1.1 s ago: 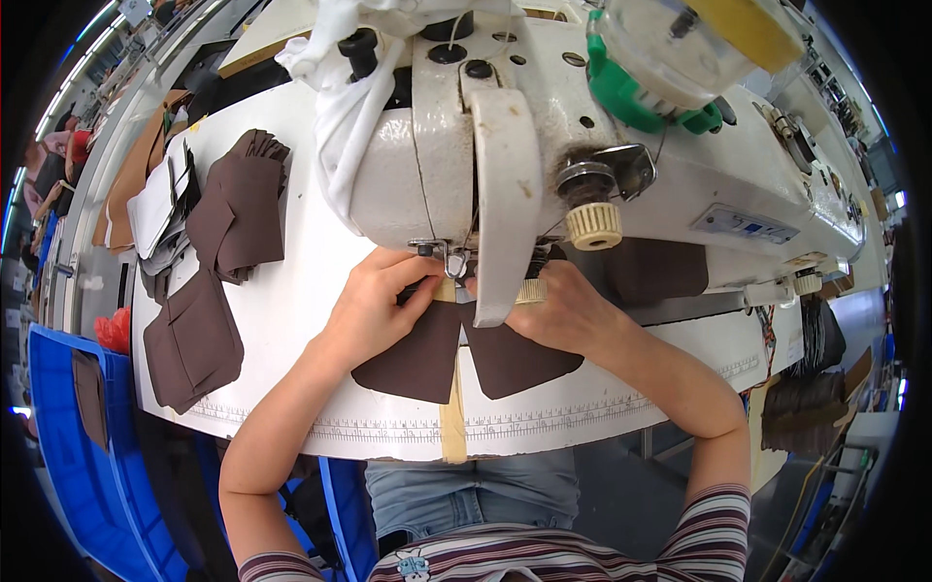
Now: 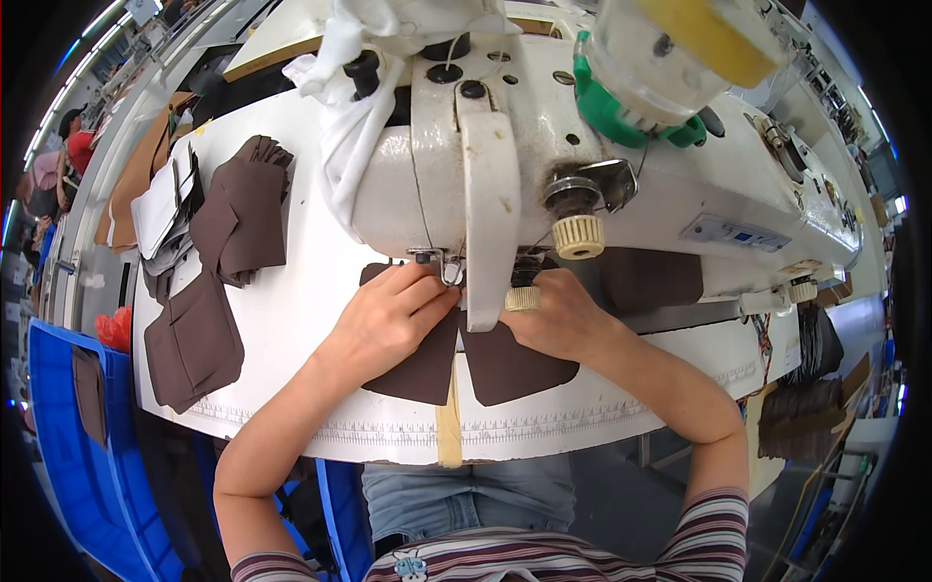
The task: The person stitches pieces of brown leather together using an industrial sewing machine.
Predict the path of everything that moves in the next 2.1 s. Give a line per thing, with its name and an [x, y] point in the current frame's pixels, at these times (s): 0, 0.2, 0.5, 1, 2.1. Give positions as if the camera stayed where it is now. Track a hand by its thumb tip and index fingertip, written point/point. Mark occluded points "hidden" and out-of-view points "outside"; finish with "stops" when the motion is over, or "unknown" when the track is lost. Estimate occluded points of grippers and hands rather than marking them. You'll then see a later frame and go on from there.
brown leather piece: [411, 340] [410, 337] [412, 333] [410, 319] [380, 293]
brown leather piece: [515, 343] [516, 338] [519, 330] [513, 317] [503, 296]
left hand: [432, 312]/[454, 287] [427, 316]/[448, 290] [431, 312]/[450, 288] [426, 293]/[442, 276] [394, 228]/[398, 186]
right hand: [491, 309]/[494, 305] [492, 306]/[492, 304] [493, 299]/[480, 290] [495, 288]/[478, 279] [487, 327]/[476, 305]

